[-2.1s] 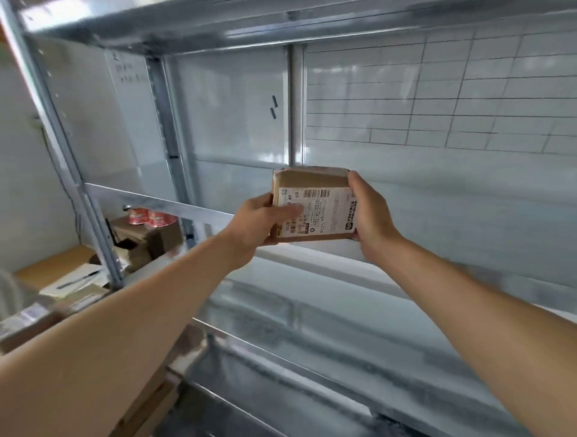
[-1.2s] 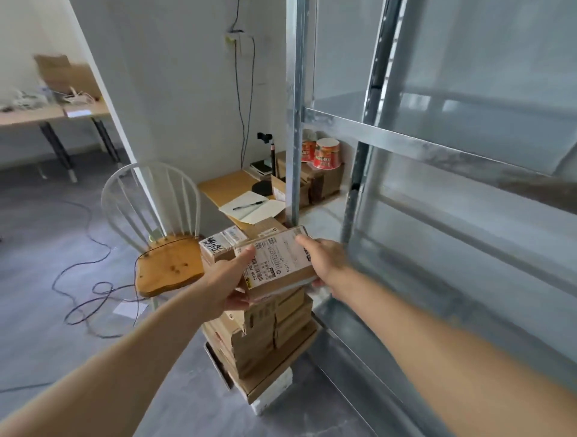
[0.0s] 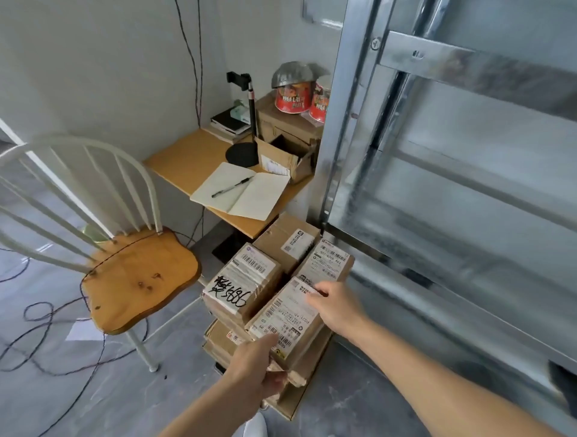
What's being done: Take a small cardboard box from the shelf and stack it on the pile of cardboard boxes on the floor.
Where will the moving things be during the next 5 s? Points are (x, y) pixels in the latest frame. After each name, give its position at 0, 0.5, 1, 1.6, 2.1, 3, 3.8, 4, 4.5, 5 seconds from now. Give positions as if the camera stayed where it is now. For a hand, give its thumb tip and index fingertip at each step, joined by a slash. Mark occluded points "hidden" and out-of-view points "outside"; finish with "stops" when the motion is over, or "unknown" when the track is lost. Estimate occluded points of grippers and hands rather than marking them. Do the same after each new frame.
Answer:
left hand: (278, 341)/(278, 346) (276, 348)/(279, 352) (231, 234)/(229, 251) (271, 230)/(273, 246) (263, 237)/(265, 245) (252, 243)/(248, 269) (271, 226)/(268, 242) (269, 227)/(266, 242) (246, 236)/(249, 263) (244, 243)/(244, 273)
right hand: (306, 296)/(308, 309) (312, 290)/(308, 284) (352, 279)/(349, 280) (341, 291)/(315, 289) (336, 291)/(313, 287) (342, 304)/(315, 312) (345, 283)/(321, 289) (342, 282)/(318, 289) (342, 292)/(326, 303) (336, 292)/(312, 302)

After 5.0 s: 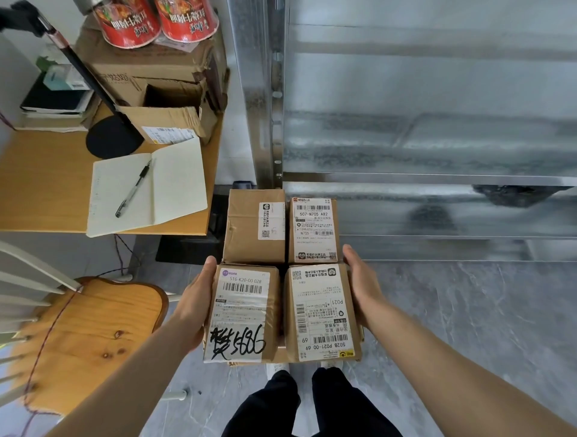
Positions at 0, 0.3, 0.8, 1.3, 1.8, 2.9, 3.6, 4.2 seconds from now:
left hand: (213, 258)/(236, 289) (203, 234)/(207, 244) (209, 239)/(231, 250) (213, 241)/(234, 254) (214, 235)/(232, 247) (315, 292)/(298, 243) (302, 293)/(273, 245) (233, 284)/(198, 257)
right hand: (343, 244)/(321, 266) (348, 230)/(337, 238) (335, 231)/(314, 241) (340, 233)/(318, 246) (342, 234)/(319, 249) (344, 242)/(321, 253) (354, 264)/(333, 274) (337, 270)/(322, 277)

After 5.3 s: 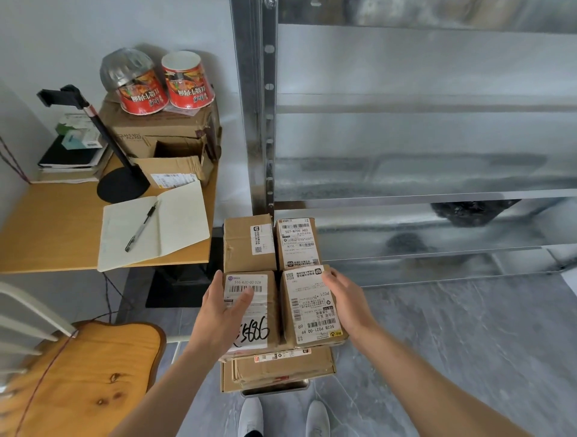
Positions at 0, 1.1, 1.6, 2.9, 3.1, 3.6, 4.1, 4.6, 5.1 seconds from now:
left hand: (254, 283)/(228, 268) (212, 263)/(213, 280) (227, 257)/(244, 284) (226, 255)/(243, 274) (230, 256)/(243, 277) (292, 253)/(272, 226) (308, 299)/(287, 262) stops
right hand: (323, 270)/(310, 277) (335, 256)/(324, 277) (322, 248)/(305, 269) (319, 252)/(306, 271) (320, 251)/(306, 269) (328, 252)/(312, 268) (335, 250)/(315, 267) (333, 252)/(313, 267) (331, 249)/(312, 259)

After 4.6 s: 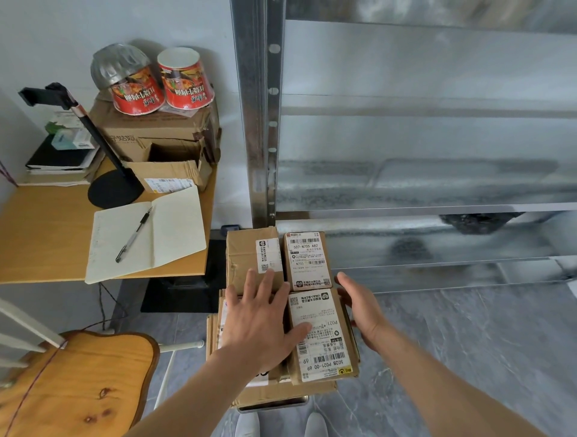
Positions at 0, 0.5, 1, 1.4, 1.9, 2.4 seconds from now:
left hand: (310, 323)/(288, 280) (310, 325)/(288, 281) (309, 324)/(287, 282) (309, 327)/(286, 282) (312, 332)/(288, 281) (318, 354)/(296, 294)
right hand: (339, 271)/(317, 286) (337, 269)/(316, 279) (324, 279)/(313, 279) (318, 290)/(311, 277) stops

